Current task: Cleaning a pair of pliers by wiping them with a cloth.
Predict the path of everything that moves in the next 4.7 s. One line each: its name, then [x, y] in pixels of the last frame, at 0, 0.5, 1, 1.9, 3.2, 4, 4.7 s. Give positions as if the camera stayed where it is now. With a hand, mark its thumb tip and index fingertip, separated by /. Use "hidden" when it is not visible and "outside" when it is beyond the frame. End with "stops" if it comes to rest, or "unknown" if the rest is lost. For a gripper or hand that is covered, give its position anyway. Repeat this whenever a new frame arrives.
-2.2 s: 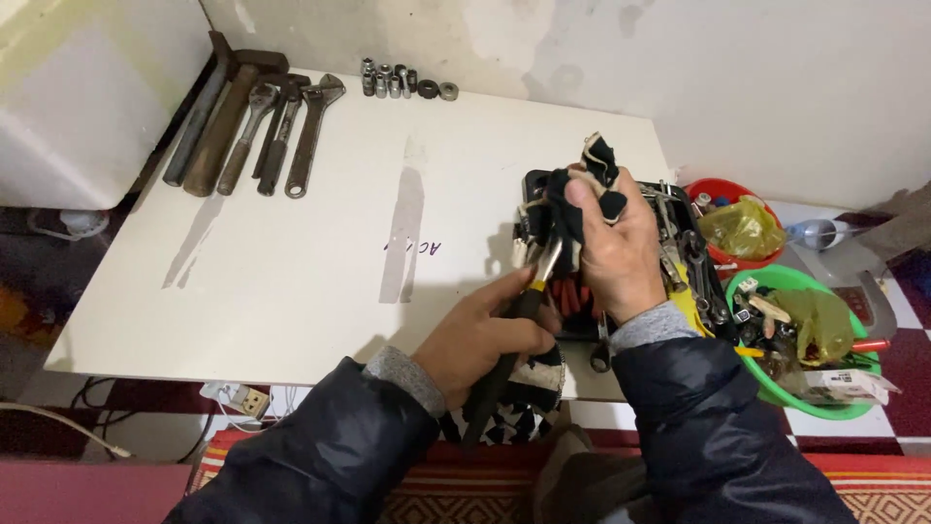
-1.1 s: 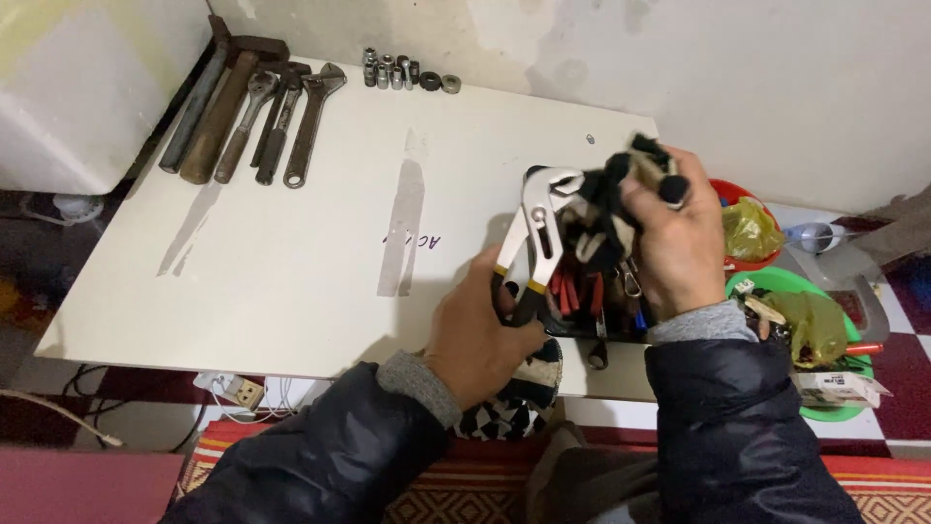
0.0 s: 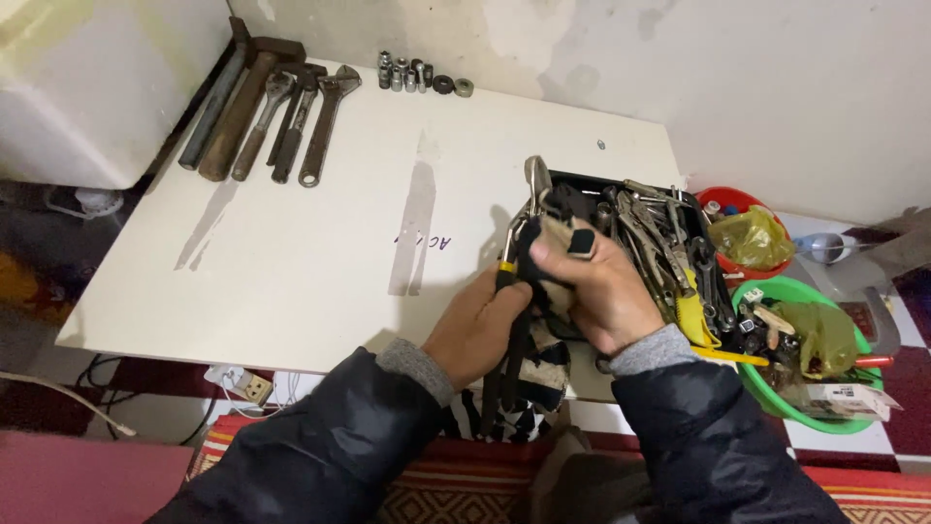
silver groove-joint pliers with black and yellow handles: [509, 269] [515, 237] [512, 236] [518, 236] [512, 255] [493, 248] [504, 250]
black and beige striped rag: [560, 247] [568, 256] [571, 266] [552, 274] [569, 213] [585, 191] [583, 206]
left hand: [529, 278]/[536, 278] [497, 258]/[502, 252] [489, 258]/[499, 255] [505, 245]/[517, 241] [528, 253]/[535, 271] [506, 234]/[519, 259] [520, 254]/[523, 273]
right hand: [524, 249]/[536, 228] [554, 274]/[565, 246] [558, 283]/[569, 264] [518, 284]/[541, 275] [548, 223]/[567, 178] [580, 193]/[589, 163] [587, 207]/[599, 179]

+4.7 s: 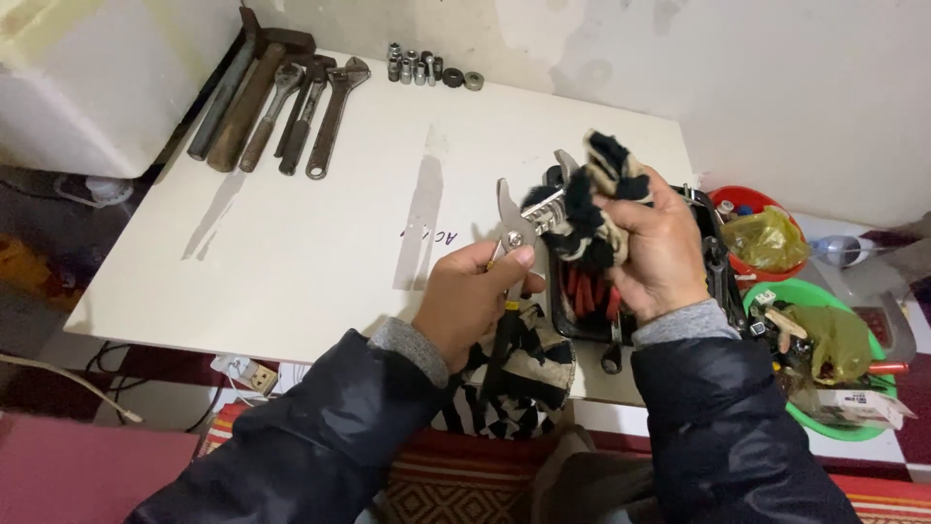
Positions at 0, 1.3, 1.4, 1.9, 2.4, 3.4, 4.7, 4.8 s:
silver groove-joint pliers with black and yellow handles: [514, 245] [507, 233] [513, 243] [541, 266] [531, 266] [528, 266] [511, 274] [514, 271]
black and beige striped rag: [596, 201] [580, 214] [571, 219] [595, 233] [581, 239] [618, 242] [539, 268] [543, 261]
left hand: [530, 248]/[532, 268] [515, 252]/[514, 244] [528, 263]/[518, 230] [560, 288]/[540, 252] [555, 293]/[531, 271] [519, 226]/[521, 257] [513, 263]/[525, 254] [512, 264]/[525, 254]
right hand: [600, 202]/[613, 173] [569, 213]/[577, 204] [548, 218]/[558, 213] [565, 231]/[584, 225] [553, 237]/[567, 229] [632, 210]/[630, 216] [540, 255]/[526, 247] [548, 254]/[535, 241]

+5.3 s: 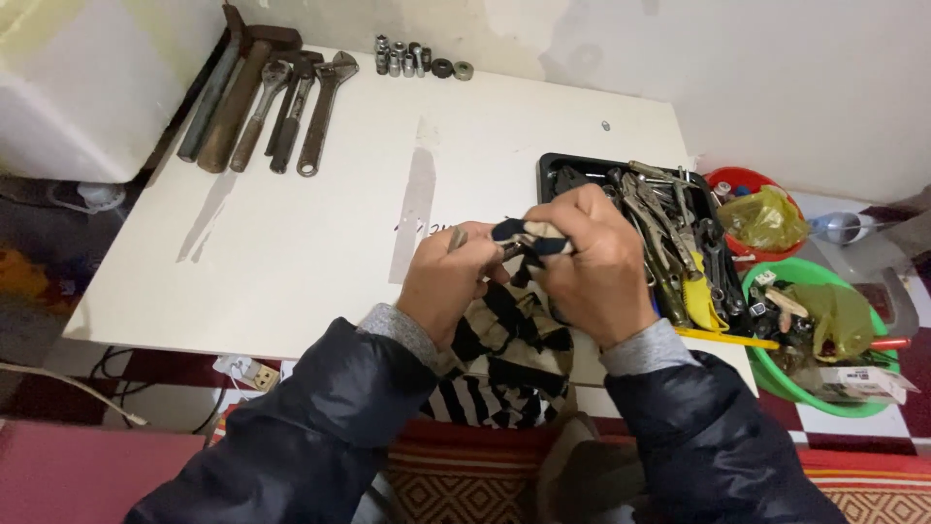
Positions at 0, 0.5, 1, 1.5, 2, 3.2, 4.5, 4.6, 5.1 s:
silver groove-joint pliers with black and yellow handles: [508, 252] [514, 255] [518, 238] [508, 240] [504, 269] [515, 237] [488, 236] [488, 238] [486, 230]
black and beige striped rag: [532, 240] [542, 242] [592, 214] [565, 228] [529, 247] [576, 245] [541, 258] [538, 259] [531, 269]
left hand: [501, 251]/[517, 242] [508, 256]/[520, 249] [494, 238]/[511, 230] [482, 233]/[502, 223] [507, 257]/[517, 251] [471, 228]/[494, 224] [485, 214]/[476, 173] [494, 219]/[476, 171] [506, 228]/[509, 197]
right hand: [544, 229]/[529, 223] [548, 245]/[537, 223] [595, 202]/[604, 184] [544, 229]/[567, 200] [530, 238]/[511, 228] [567, 283]/[557, 233] [507, 277]/[520, 261] [504, 278]/[518, 262] [490, 286]/[515, 260]

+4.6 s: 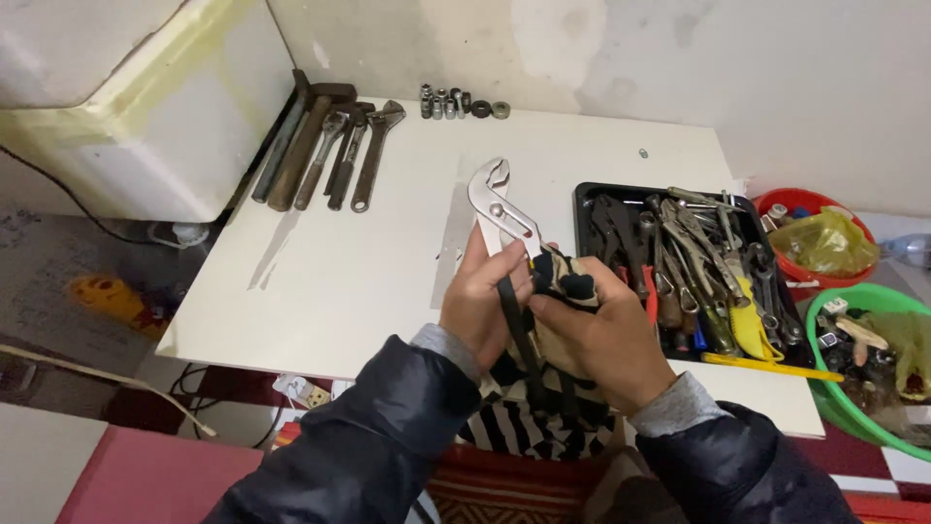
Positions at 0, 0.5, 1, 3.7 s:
silver groove-joint pliers with black and yellow handles: [516, 262] [508, 256] [509, 246] [319, 118]
black and beige striped rag: [564, 281] [557, 291] [550, 316] hidden
left hand: [520, 245]/[505, 201] [532, 252]/[537, 224] [543, 244]/[560, 267] [319, 152]/[301, 129]
right hand: [531, 299]/[546, 284] [518, 306]/[543, 282] [508, 357]/[534, 275] unknown

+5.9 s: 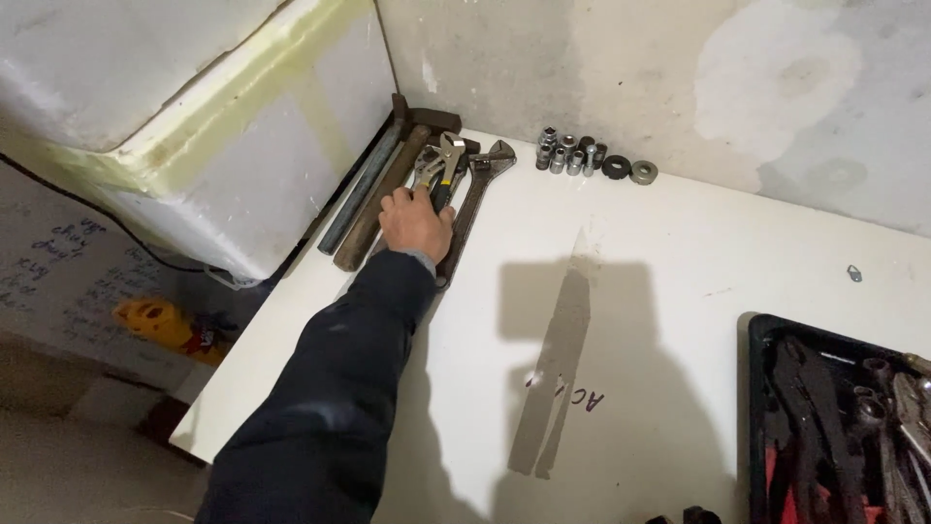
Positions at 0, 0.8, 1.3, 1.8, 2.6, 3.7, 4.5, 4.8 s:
silver groove-joint pliers with black and yellow handles: [438, 182] [434, 180] [412, 205] stops
black and beige striped rag: hidden hidden outside outside outside outside [707, 423] [562, 520]
dark locking pliers: [807, 422] [807, 422] [807, 422] [807, 422] [804, 428] outside outside outside
left hand: [447, 212]/[424, 198] [440, 214]/[405, 197] [610, 388]/[584, 373] outside/[803, 511] [830, 467]/[734, 421] outside/[812, 503] outside [524, 457]/[583, 504]

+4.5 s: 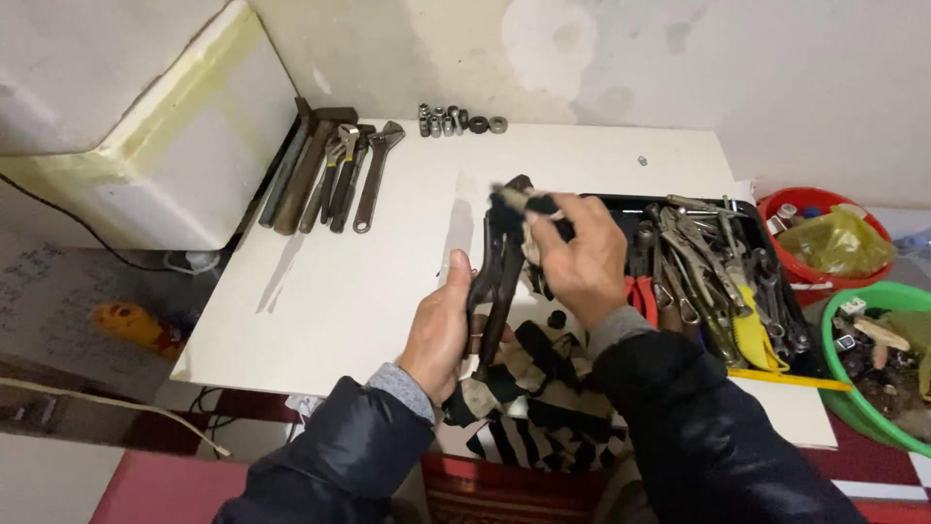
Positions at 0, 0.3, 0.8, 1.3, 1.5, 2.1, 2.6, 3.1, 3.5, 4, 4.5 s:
black and beige striped rag: [531, 213] [468, 293] [468, 261] [478, 249] [455, 299] [545, 179] [514, 211] [506, 237] [543, 182] [507, 227] [498, 233]
dark locking pliers: [499, 265] [475, 239] [471, 227] [482, 223] [466, 211] [518, 244] [518, 238] [510, 235] [519, 245] [517, 241] [499, 238]
left hand: [455, 249]/[502, 293] [427, 237]/[475, 277] [420, 235]/[474, 272] [423, 226]/[481, 257] [404, 217]/[472, 244] [510, 266]/[522, 268] [488, 253]/[514, 277] [476, 243]/[507, 276] [484, 251]/[520, 287] [483, 235]/[523, 274] [459, 233]/[502, 272]
right hand: [525, 222]/[535, 207] [468, 293]/[470, 275] [471, 260]/[476, 245] [474, 259]/[486, 247] [464, 305]/[465, 285] [540, 189]/[552, 189] [517, 223]/[531, 213] [506, 242]/[518, 236] [539, 188]/[540, 178] [512, 232]/[512, 215] [492, 240]/[496, 229]

